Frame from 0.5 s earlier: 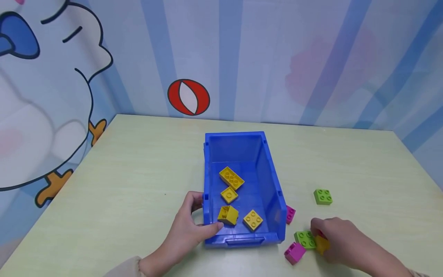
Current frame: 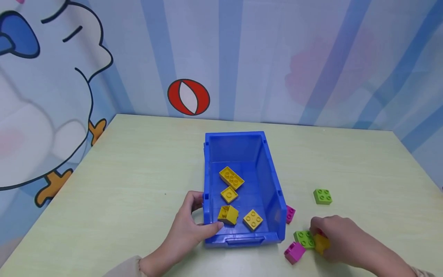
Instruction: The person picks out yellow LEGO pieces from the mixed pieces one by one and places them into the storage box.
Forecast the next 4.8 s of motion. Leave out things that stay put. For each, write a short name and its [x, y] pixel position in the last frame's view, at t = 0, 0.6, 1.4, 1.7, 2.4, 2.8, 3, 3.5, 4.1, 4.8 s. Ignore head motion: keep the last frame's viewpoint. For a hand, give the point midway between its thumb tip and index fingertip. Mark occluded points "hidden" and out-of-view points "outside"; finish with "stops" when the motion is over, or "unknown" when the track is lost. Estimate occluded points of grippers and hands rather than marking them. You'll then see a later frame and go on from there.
rounded yellow LEGO brick: [324, 245] [323, 230] [315, 192] [307, 179] [279, 160] [259, 157] [253, 156] [250, 157] [244, 160] [244, 169]
right hand: [309, 237] [311, 227] [302, 191] [294, 179] [267, 158] [250, 154] [244, 153] [238, 152] [233, 154] [235, 161]

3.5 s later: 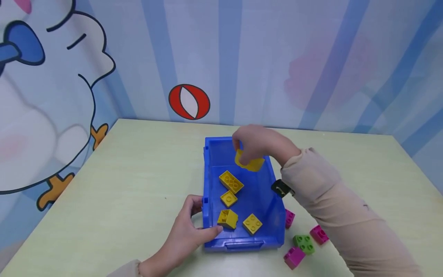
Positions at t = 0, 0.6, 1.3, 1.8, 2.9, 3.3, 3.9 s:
rounded yellow LEGO brick: [249, 161] [243, 164] [244, 173] [246, 176] stops
right hand: [238, 155] [232, 158] [234, 165] stops

